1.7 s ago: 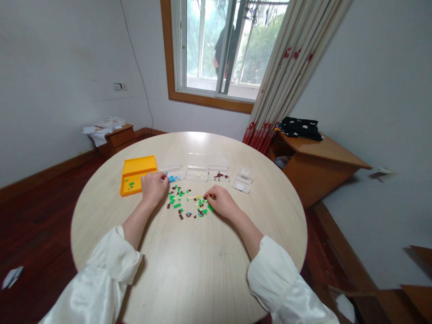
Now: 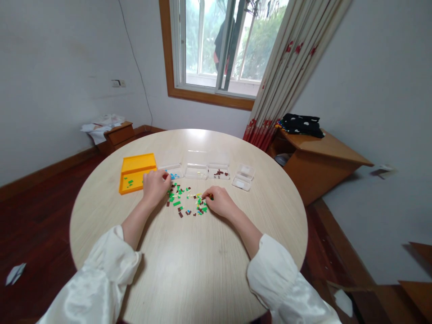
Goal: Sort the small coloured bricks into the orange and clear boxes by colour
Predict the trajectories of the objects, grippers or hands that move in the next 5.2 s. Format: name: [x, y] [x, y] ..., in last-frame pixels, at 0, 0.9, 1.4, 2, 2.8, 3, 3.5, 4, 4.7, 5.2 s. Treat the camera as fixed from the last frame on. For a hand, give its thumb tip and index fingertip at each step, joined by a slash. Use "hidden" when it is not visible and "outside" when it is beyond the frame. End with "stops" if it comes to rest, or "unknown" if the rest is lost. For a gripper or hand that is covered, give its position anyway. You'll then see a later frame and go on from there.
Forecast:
small brown brick: [203, 197] [204, 191] [212, 179] hidden hidden hidden hidden hidden hidden hidden
right hand: [208, 198]/[201, 200] [206, 193]/[202, 194] [213, 182]/[210, 180] [218, 186]/[212, 185] [217, 192]/[214, 194] [218, 189]/[215, 191] [218, 186]/[213, 186] [222, 179]/[222, 166] [208, 195]/[206, 196] [214, 185]/[213, 185]

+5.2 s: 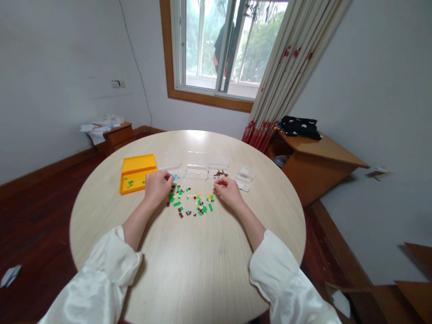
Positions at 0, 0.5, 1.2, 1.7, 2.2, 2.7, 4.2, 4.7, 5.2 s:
left hand: [171, 176]/[171, 180] [171, 176]/[171, 180] [171, 177]/[171, 180] [182, 188]/[190, 187] [186, 192]/[191, 192] [185, 192]/[189, 192] [181, 187]/[183, 189] stops
right hand: [214, 185]/[213, 185] [215, 181]/[214, 184] [220, 183]/[214, 176] [204, 196]/[195, 196] [196, 200]/[193, 200] [196, 199]/[194, 201] [212, 181]/[212, 184] [221, 175]/[223, 175] [214, 178]/[214, 174]

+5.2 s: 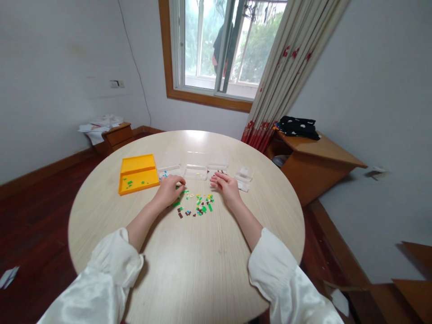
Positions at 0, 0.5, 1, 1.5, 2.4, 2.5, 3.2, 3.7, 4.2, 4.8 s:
left hand: [183, 186]/[185, 187] [193, 189]/[193, 190] [187, 183]/[187, 186] [185, 188]/[188, 189] [187, 189]/[188, 190] [188, 187]/[189, 189] [186, 183]/[184, 186] [185, 181]/[181, 189] [188, 186]/[186, 188] [192, 189]/[193, 189]
right hand: [214, 178]/[214, 174] [197, 192]/[192, 186] [216, 175]/[217, 170] [203, 188]/[200, 184] [197, 198]/[192, 198] [198, 194]/[194, 194] [202, 191]/[201, 192] [203, 184]/[203, 182] [200, 187]/[199, 172] [195, 198]/[189, 189]

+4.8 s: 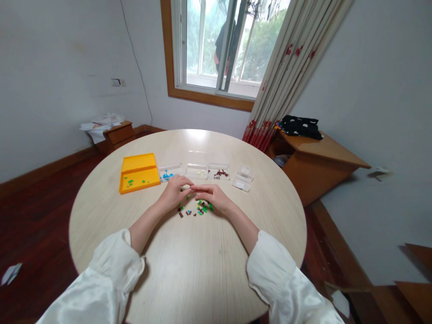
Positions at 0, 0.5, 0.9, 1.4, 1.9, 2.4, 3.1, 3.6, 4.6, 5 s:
left hand: [192, 188]/[194, 189] [189, 184]/[189, 183] [183, 181]/[185, 182] [181, 181]/[183, 182] [180, 181]/[183, 182] [185, 185]/[187, 186] [188, 187]/[190, 189] [189, 188]/[191, 187] [190, 188]/[189, 189] [189, 186]/[188, 185]
right hand: [195, 197]/[189, 189] [200, 187]/[200, 168] [200, 188]/[195, 181] [196, 199]/[188, 203] [198, 198]/[188, 202] [198, 198]/[188, 201] [199, 193]/[191, 192] [196, 196]/[186, 189] [196, 194]/[187, 188] [200, 188]/[193, 176]

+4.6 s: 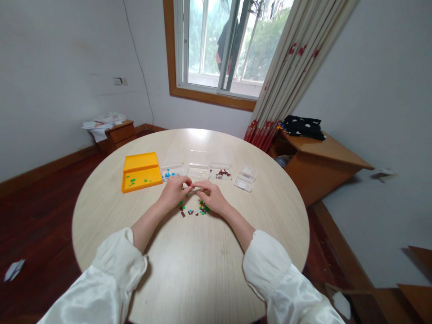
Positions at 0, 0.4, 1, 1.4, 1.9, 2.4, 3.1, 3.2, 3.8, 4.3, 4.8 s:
small cream brick: hidden hidden hidden [198, 194] [200, 189] [199, 185] [198, 188] [197, 187] [196, 186] [197, 187] [202, 183]
left hand: [192, 187]/[192, 188] [192, 185]/[191, 184] [185, 182]/[187, 183] [185, 182]/[187, 183] [188, 185]/[189, 186] [195, 189]/[194, 188] [197, 189]/[196, 190] [197, 189]/[196, 191] [196, 187]/[195, 189] [194, 185]/[194, 190] [188, 188]/[191, 184]
right hand: [199, 193]/[190, 187] [203, 187]/[196, 175] [203, 188]/[198, 189] [200, 195]/[198, 197] [200, 190]/[198, 191] [201, 186]/[198, 182] [197, 188]/[198, 184] [197, 187]/[198, 184] [197, 189]/[195, 187] [198, 187]/[198, 187] [203, 186]/[201, 185]

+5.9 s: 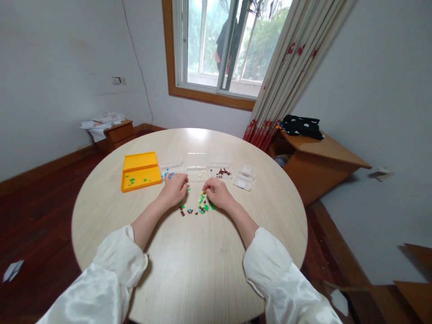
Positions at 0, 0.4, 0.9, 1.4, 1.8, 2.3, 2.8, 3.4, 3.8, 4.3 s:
small green brick: hidden [185, 185] [180, 176] [164, 166] [162, 164] [145, 162] [135, 162] hidden hidden hidden
small yellow brick: [204, 192] [202, 192] [209, 180] [213, 175] [211, 179] [213, 177] [213, 177] [241, 170] [244, 172] [243, 183]
left hand: [185, 184]/[189, 184] [184, 184]/[187, 186] [177, 177]/[181, 178] [161, 169]/[165, 168] [159, 168]/[163, 166] [141, 165]/[145, 161] [132, 164]/[134, 161] [163, 166]/[166, 167] [177, 173]/[179, 175] [188, 185]/[191, 187]
right hand: [209, 190]/[203, 193] [206, 193]/[202, 195] [210, 181]/[207, 182] [219, 177]/[211, 176] [211, 179]/[210, 180] [213, 176]/[217, 186] [213, 176]/[214, 182] [241, 171]/[239, 170] [246, 174]/[243, 172] [215, 191]/[211, 192]

